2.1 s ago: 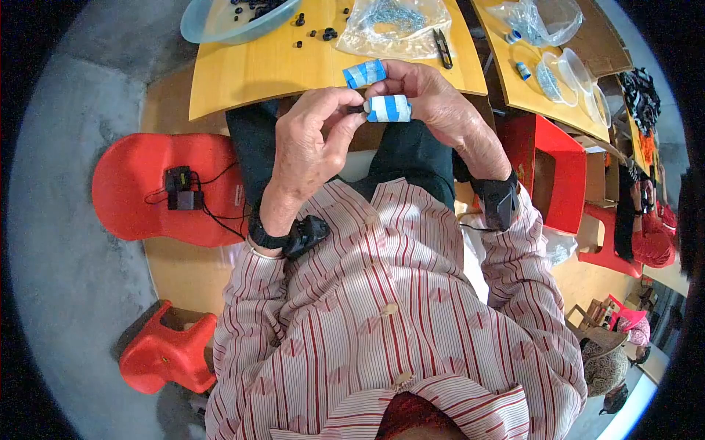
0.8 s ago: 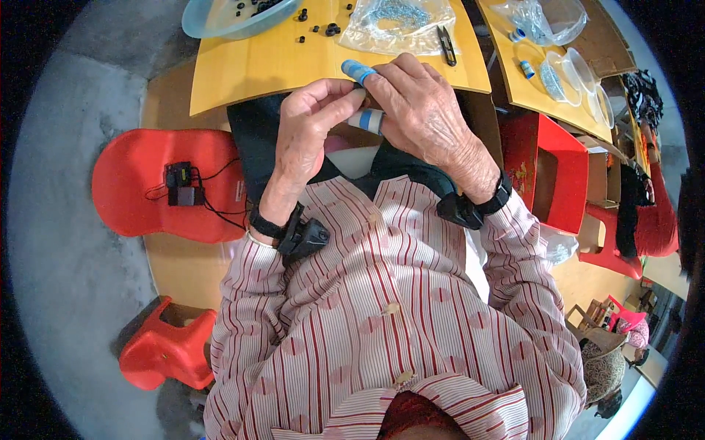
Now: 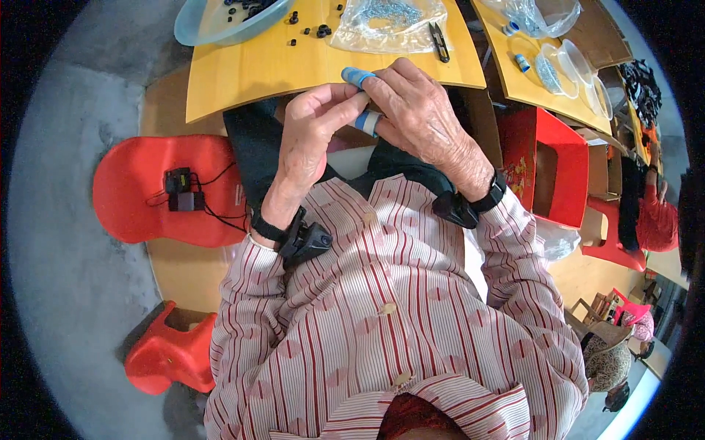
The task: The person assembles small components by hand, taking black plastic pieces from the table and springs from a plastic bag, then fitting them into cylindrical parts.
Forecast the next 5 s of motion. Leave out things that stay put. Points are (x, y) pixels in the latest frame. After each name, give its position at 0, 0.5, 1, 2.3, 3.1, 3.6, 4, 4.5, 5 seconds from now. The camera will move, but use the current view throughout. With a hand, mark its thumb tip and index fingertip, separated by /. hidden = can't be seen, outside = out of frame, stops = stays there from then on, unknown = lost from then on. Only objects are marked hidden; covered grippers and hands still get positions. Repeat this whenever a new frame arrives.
black plastic cylinder assembly: (361, 98) (366, 100) (369, 102) (375, 117) (377, 122) (377, 123) (378, 123) (379, 118) hidden
left hand: (359, 99)/(365, 94) (353, 101)/(360, 94) (358, 104)/(364, 99) (388, 157)/(386, 84) (390, 159)/(390, 87) (389, 158)/(390, 90) (386, 163)/(393, 90) (381, 150)/(388, 91) (305, 151)/(298, 133)
right hand: (383, 114)/(363, 79) (378, 112)/(375, 83) (376, 114)/(376, 85) (377, 137)/(377, 100) (379, 139)/(386, 107) (379, 140)/(387, 110) (377, 140)/(385, 110) (384, 135)/(388, 111) (486, 120)/(492, 109)

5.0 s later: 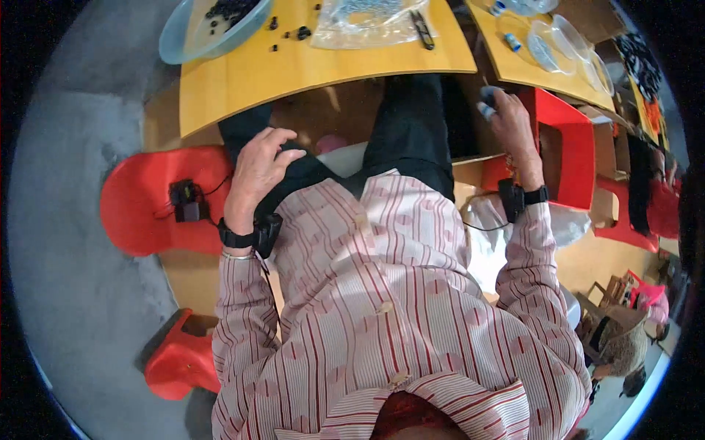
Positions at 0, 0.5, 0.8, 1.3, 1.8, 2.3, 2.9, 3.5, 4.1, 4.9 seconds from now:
left hand: (297, 154)/(289, 137) (265, 172)/(261, 166) (263, 166)/(259, 166) (266, 192)/(256, 190) (307, 189)/(296, 182) (308, 156)/(297, 151) (292, 54)/(287, 48) (295, 52)/(295, 38) (303, 81)/(322, 79) (308, 82)/(324, 80)
right hand: (481, 105)/(487, 93) (485, 100)/(484, 88) (466, 75)/(467, 60) (405, 39)/(396, 26) (399, 47)/(396, 35) (404, 49)/(398, 37) (411, 51)/(405, 39) (415, 35)/(407, 25) (391, 29)/(377, 16) (377, 22)/(369, 13)

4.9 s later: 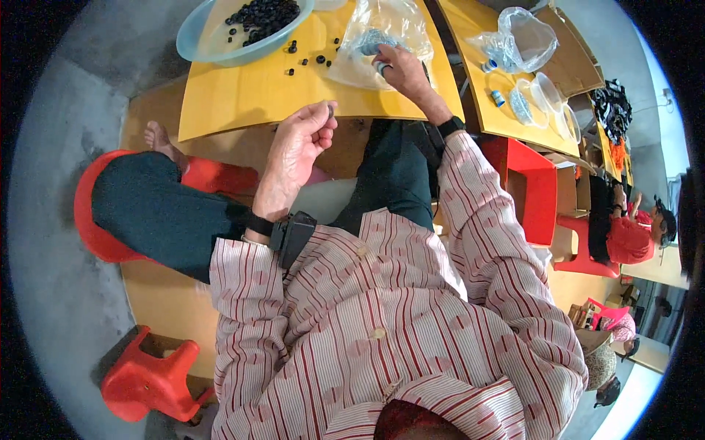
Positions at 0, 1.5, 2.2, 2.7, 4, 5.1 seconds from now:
black hollow plastic cylinder: (332, 110) (333, 98) (348, 107) hidden (349, 116) (353, 122)
small metal spring: hidden hidden (386, 97) (360, 112) (362, 118) hidden
left hand: (324, 108)/(336, 109) (316, 98)/(341, 91) (337, 111)/(350, 95) (348, 113)/(352, 105) (352, 118)/(351, 104) (357, 131)/(357, 112)
right hand: (384, 63)/(379, 53) (385, 71)/(384, 62) (397, 99)/(390, 77) (374, 123)/(373, 95) (376, 124)/(373, 92) (376, 121)/(367, 95)

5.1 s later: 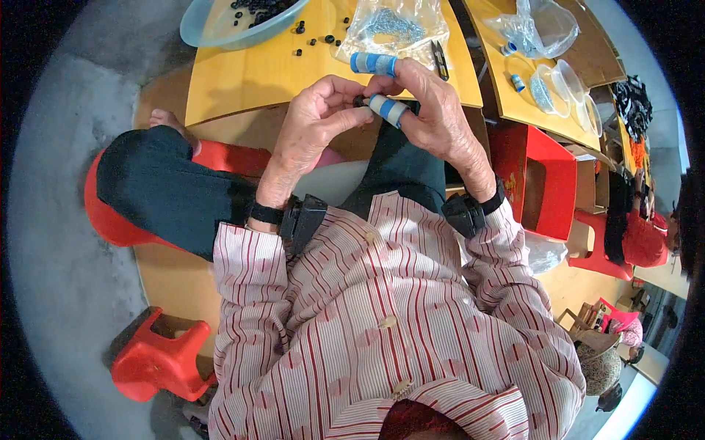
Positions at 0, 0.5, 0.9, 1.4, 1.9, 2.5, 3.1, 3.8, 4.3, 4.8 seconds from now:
black hollow plastic cylinder: (359, 101) (352, 95) (341, 95) (326, 78) (297, 76) (318, 75) (321, 73) (352, 82) stops
small black plastic plunger: (297, 53) (297, 53) (297, 53) (309, 55) (324, 59) (330, 69) (338, 83) (365, 77) (368, 76) (361, 83)
left hand: (364, 111)/(364, 91) (359, 101)/(359, 86) (345, 100)/(346, 92) (332, 79)/(330, 74) (306, 75)/(299, 71) (327, 77)/(318, 69) (328, 74)/(322, 66) (355, 89)/(349, 77) (361, 93)/(352, 82) (361, 95)/(350, 84)
right hand: (383, 100)/(373, 72) (387, 107)/(375, 86) (360, 71)/(339, 47) (311, 50)/(303, 40) (335, 57)/(329, 28) (349, 88)/(327, 52) (354, 89)/(347, 47) (380, 74)/(375, 41) (381, 74)/(381, 52) (375, 79)/(376, 56)

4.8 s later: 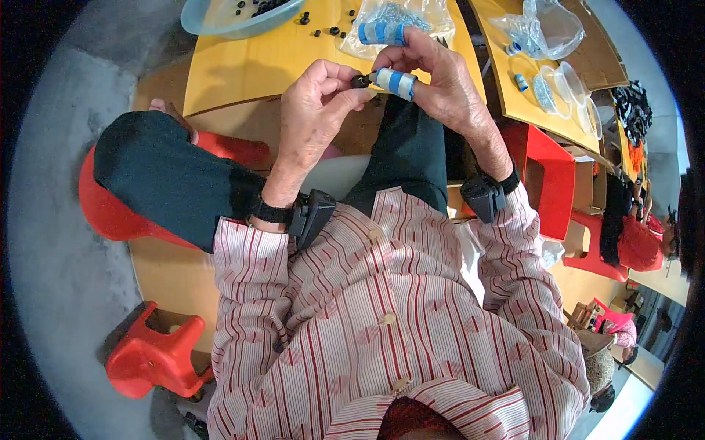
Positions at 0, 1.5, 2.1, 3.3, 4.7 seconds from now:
black hollow plastic cylinder: (359, 81) (361, 83) (363, 83) (367, 97) (383, 98)
small black plastic plunger: (368, 79) (360, 72) (363, 76) (369, 89) (381, 91)
left hand: (365, 92)/(354, 79) (355, 85)/(359, 80) (357, 85)/(361, 79) (357, 94)/(362, 96) (370, 100)/(360, 73)
right hand: (382, 76)/(383, 52) (382, 85)/(380, 51) (379, 101)/(365, 63) (377, 110)/(372, 78) (375, 115)/(378, 86)

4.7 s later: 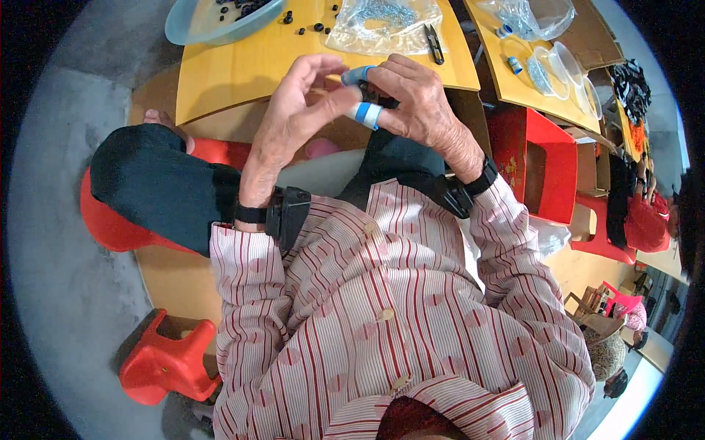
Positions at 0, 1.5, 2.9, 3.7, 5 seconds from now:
black hollow plastic cylinder: (318, 27) (318, 27) (318, 27) hidden (317, 86)
left hand: (353, 95)/(344, 68) (368, 109)/(353, 59) (325, 76)/(323, 83) (289, 69)/(290, 75) (311, 81)/(312, 79)
right hand: (363, 109)/(363, 80) (412, 98)/(417, 78) (353, 37)/(343, 23) (318, 57)/(304, 33) (390, 39)/(394, 26)

